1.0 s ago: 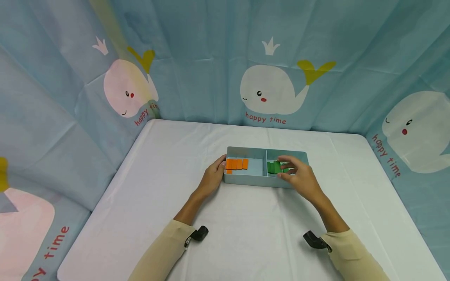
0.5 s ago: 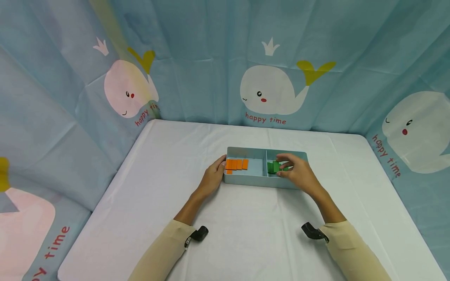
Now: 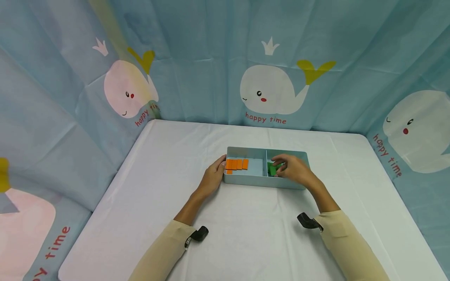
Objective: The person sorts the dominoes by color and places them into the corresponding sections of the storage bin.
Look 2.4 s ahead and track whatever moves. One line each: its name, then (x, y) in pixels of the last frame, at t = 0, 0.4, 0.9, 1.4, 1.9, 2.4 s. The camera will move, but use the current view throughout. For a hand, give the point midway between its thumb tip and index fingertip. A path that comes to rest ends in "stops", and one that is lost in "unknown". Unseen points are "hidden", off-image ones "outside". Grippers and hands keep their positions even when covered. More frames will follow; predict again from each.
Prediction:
right hand: (270, 168) (269, 169) (267, 170) (271, 167) (283, 168) unknown

